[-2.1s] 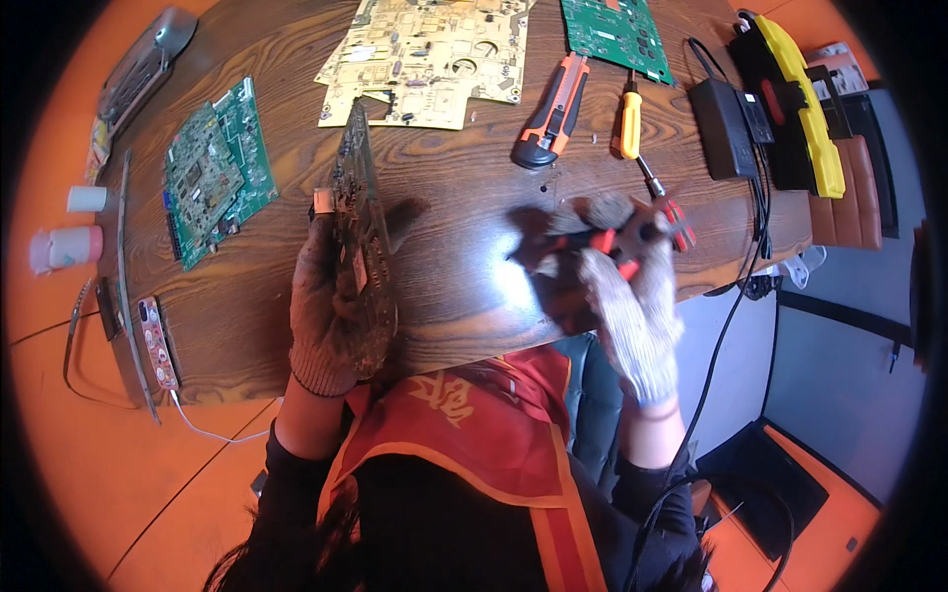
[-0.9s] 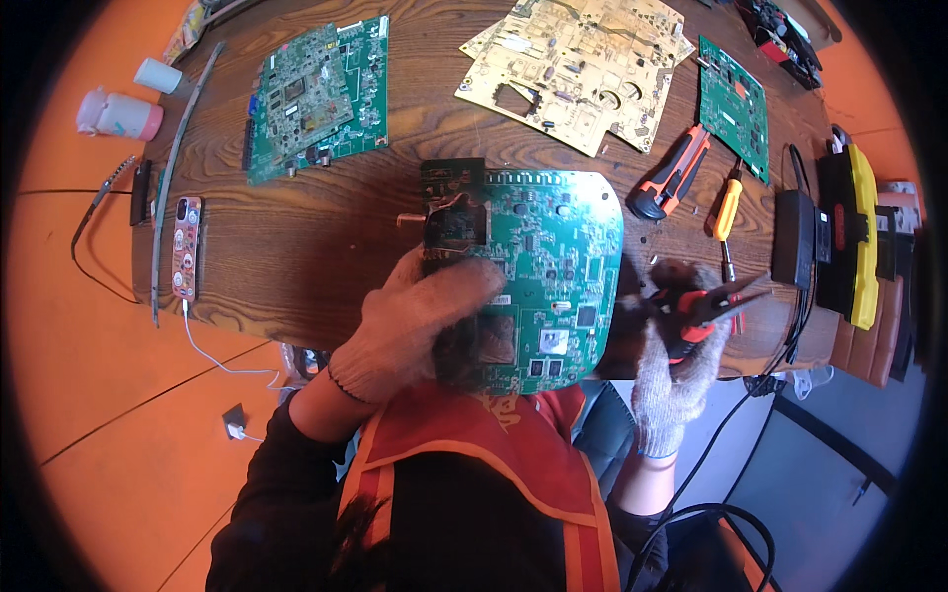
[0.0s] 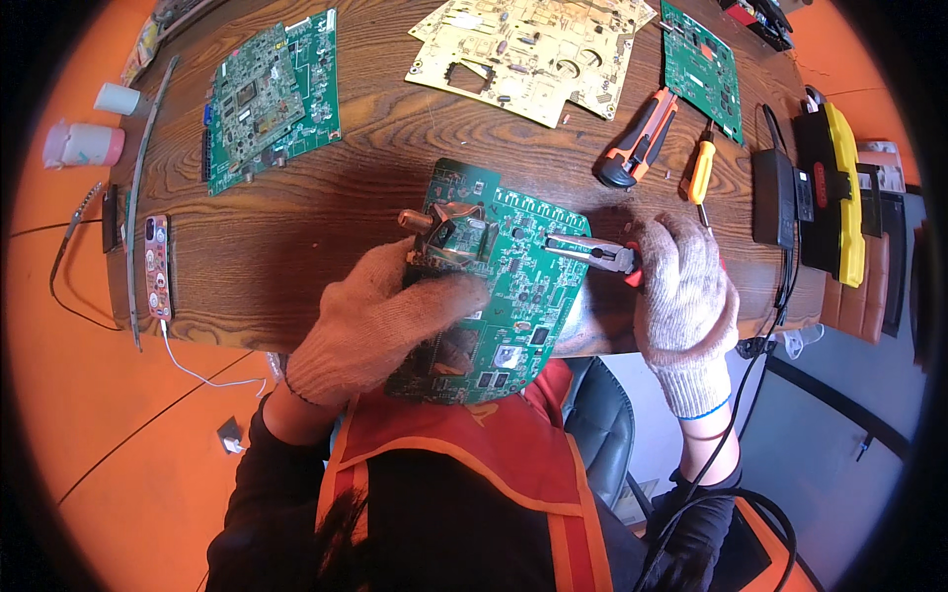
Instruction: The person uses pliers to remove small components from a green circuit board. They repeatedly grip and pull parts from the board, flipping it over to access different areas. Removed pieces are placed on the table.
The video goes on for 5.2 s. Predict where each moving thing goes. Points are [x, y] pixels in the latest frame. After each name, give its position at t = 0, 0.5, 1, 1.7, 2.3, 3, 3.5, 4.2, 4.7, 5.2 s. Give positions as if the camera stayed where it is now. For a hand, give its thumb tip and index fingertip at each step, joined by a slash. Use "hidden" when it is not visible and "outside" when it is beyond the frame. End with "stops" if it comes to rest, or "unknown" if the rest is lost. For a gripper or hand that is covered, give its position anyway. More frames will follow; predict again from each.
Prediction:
green circuit board with rounded corners: [492, 284] [493, 281] [554, 223] [539, 250] [530, 272] [511, 266] [528, 282] [523, 286] [525, 293] [510, 297]
red and black needle-nose pliers: [619, 259] [621, 272] [612, 292] [602, 341] [613, 362] [665, 330] [670, 282] [631, 258] [630, 268] [618, 264]
left hand: [480, 284]/[474, 281] [491, 275]/[492, 275] [524, 287]/[538, 220] [519, 289]/[524, 237] [504, 304]/[502, 283] [495, 257]/[498, 248] [525, 289]/[522, 284] [523, 296]/[520, 302] [514, 316]/[512, 295] [504, 320]/[510, 301]
right hand: [656, 272]/[643, 223] [632, 307]/[642, 257] [595, 350]/[604, 298] [611, 439]/[554, 356] [643, 444]/[567, 387] [611, 397]/[599, 327] [672, 312]/[689, 252] [650, 269]/[655, 223] [653, 293]/[656, 225] [653, 278]/[652, 224]

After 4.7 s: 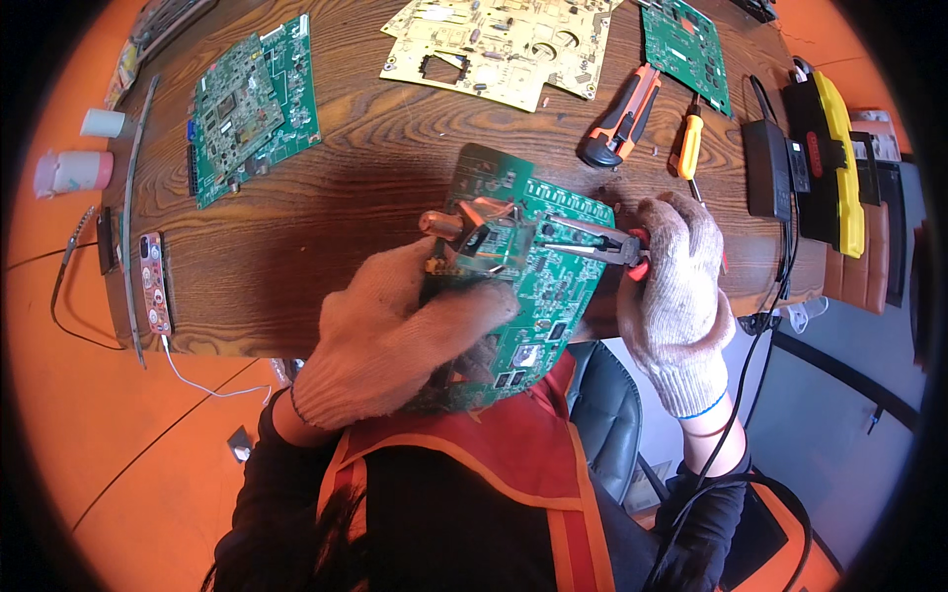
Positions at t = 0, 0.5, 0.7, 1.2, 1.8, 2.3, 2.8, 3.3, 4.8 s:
green circuit board with rounded corners: [511, 281] [496, 286] [496, 290] [487, 281] [502, 209] [518, 229] [537, 226] [540, 228] [561, 253]
red and black needle-nose pliers: [622, 249] [609, 246] [608, 249] [590, 257] [556, 285] [544, 311] [564, 337] [565, 317] [648, 302]
left hand: [500, 306]/[499, 284] [490, 310]/[497, 290] [491, 307]/[498, 291] [485, 287]/[487, 286] [495, 261]/[488, 215] [499, 277]/[488, 244] [501, 308]/[513, 217] [491, 302]/[511, 191] [527, 303]/[529, 269]
right hand: [648, 273]/[645, 203] [647, 258]/[640, 202] [651, 259]/[642, 206] [602, 285]/[601, 236] [545, 371]/[525, 317] [569, 403]/[501, 355] [543, 436]/[516, 331] [536, 391]/[524, 324] [632, 322]/[648, 294]

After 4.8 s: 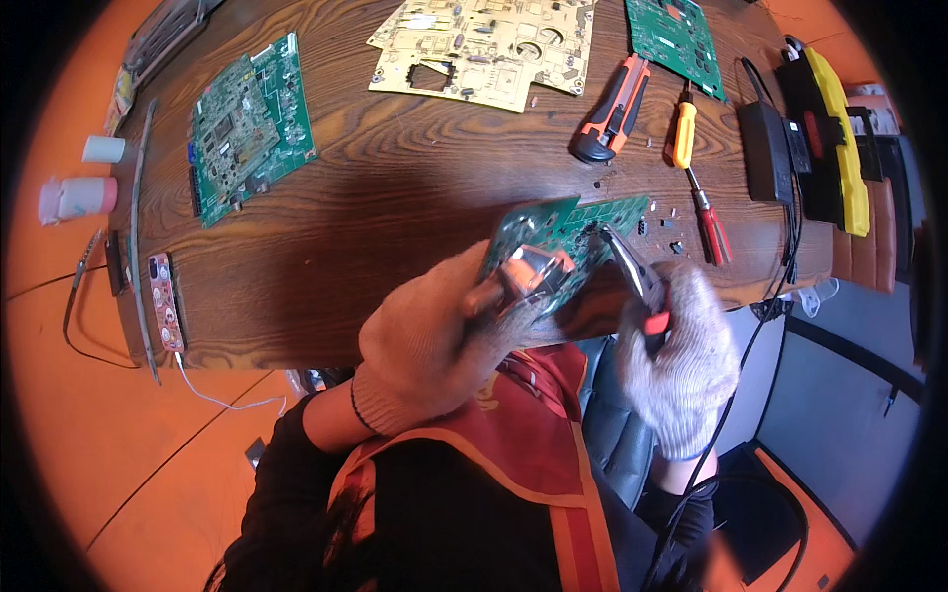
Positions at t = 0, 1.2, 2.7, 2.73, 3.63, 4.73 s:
green circuit board with rounded corners: [555, 252] [517, 303] [512, 308] [512, 308] [512, 314] [502, 321]
red and black needle-nose pliers: [649, 296] [582, 351] [591, 354] [591, 354] [593, 359] [638, 331]
left hand: [524, 304]/[525, 269] [538, 270]/[511, 243] [549, 259]/[514, 240] [550, 259]/[514, 242] [534, 263]/[524, 236] [529, 257]/[483, 234]
right hand: [633, 317]/[648, 287] [558, 388]/[548, 369] [576, 397]/[554, 376] [576, 397]/[550, 374] [575, 394]/[577, 382] [648, 316]/[659, 285]

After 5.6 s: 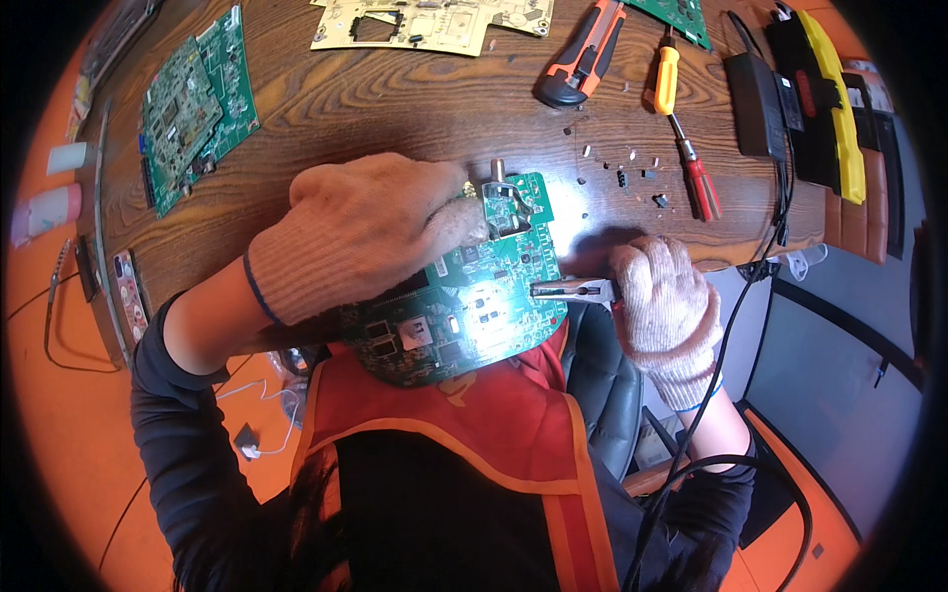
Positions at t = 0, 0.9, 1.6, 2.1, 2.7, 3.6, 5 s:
green circuit board with rounded corners: [452, 289] [471, 276] [461, 281] [474, 243] [526, 290] [459, 248] [451, 268]
red and black needle-nose pliers: [600, 290] [669, 285] [612, 287] [610, 297] [599, 316] [585, 341] [578, 324]
left hand: [469, 223]/[440, 201] [472, 204]/[443, 199] [468, 222]/[450, 200] [472, 168]/[444, 165] [511, 208]/[516, 199] [500, 182]/[487, 163] [478, 199]/[480, 163]
right hand: [630, 283]/[621, 255] [641, 297]/[655, 248] [633, 288]/[629, 259] [575, 311]/[585, 270] [548, 318]/[564, 282] [565, 373]/[549, 356] [569, 340]/[566, 314]

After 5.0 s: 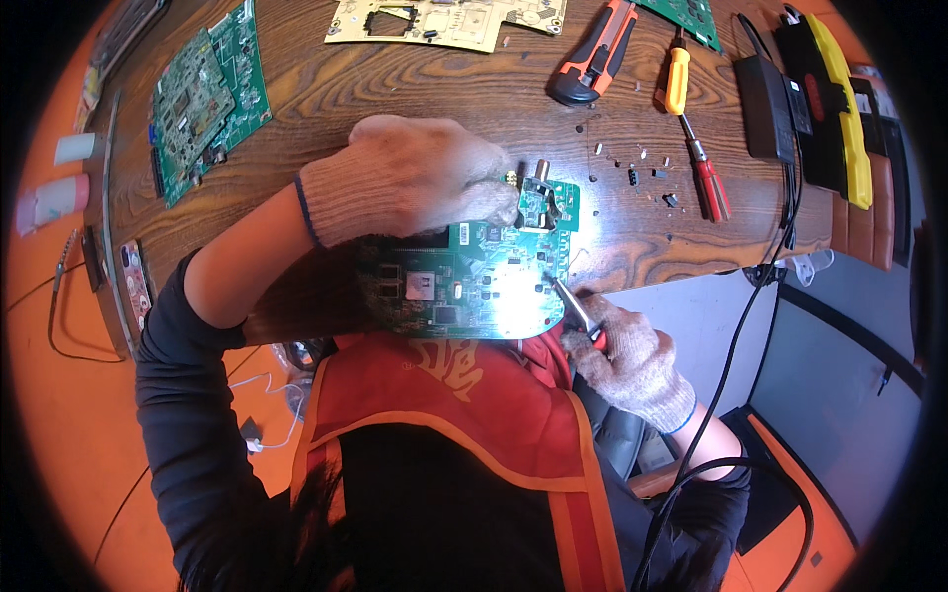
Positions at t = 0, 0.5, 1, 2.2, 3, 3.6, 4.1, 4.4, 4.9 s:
green circuit board with rounded corners: [462, 263] [462, 259] [375, 281] [458, 210] [483, 290] [530, 206] [515, 198] [489, 145] [429, 149]
red and black needle-nose pliers: [587, 323] [651, 272] [581, 276] [691, 251] [658, 265] [708, 238] [707, 243] [664, 247] [687, 264]
left hand: [491, 194]/[492, 160] [488, 180]/[476, 170] [393, 178]/[416, 180] [392, 150]/[409, 158] [477, 256]/[461, 199] [396, 219]/[432, 165] [320, 159]/[443, 133] [393, 165]/[448, 136] [321, 156]/[365, 122]
right hand: [577, 338]/[575, 312] [650, 292]/[609, 264] [578, 334]/[538, 290] [638, 268]/[662, 208] [576, 284]/[601, 225] [658, 231]/[659, 194] [647, 236]/[658, 190] [607, 222]/[611, 193] [621, 233]/[647, 213]

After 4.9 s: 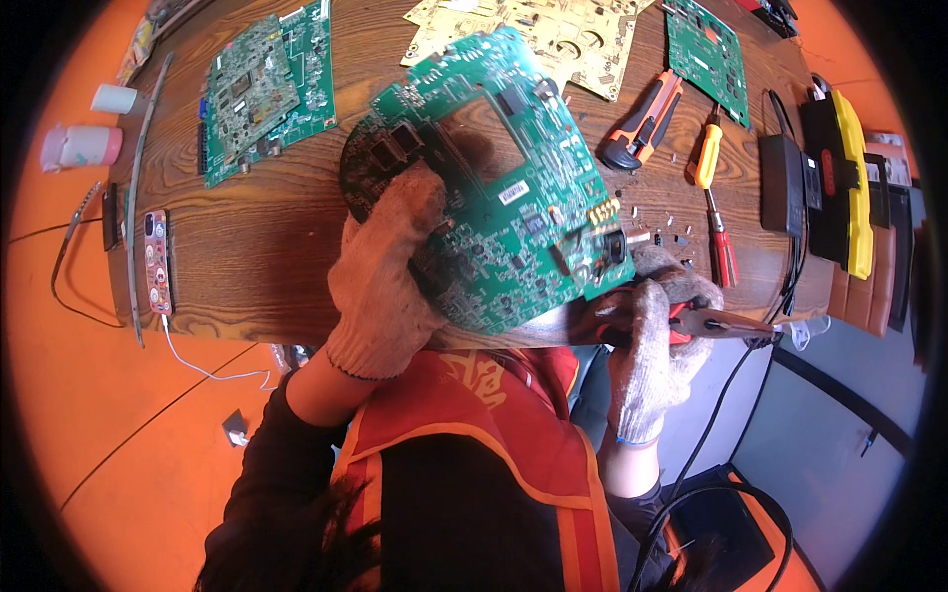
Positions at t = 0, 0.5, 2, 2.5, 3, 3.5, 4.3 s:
green circuit board with rounded corners: [489, 189] [479, 204] [477, 230] [490, 242] [497, 242] [525, 218] [501, 188]
red and black needle-nose pliers: [696, 323] [681, 319] [688, 301] [697, 283] [668, 252] [633, 255] [653, 243]
left hand: [392, 176]/[430, 150] [398, 171]/[443, 158] [392, 165]/[465, 157] [433, 205]/[467, 184] [482, 234]/[501, 211] [526, 276]/[533, 214] [505, 197]/[517, 173]
right hand: [643, 290]/[667, 275] [618, 295]/[650, 273] [676, 313]/[697, 246] [686, 292]/[716, 235] [677, 277]/[700, 216] [644, 295]/[666, 226] [590, 248]/[595, 242]

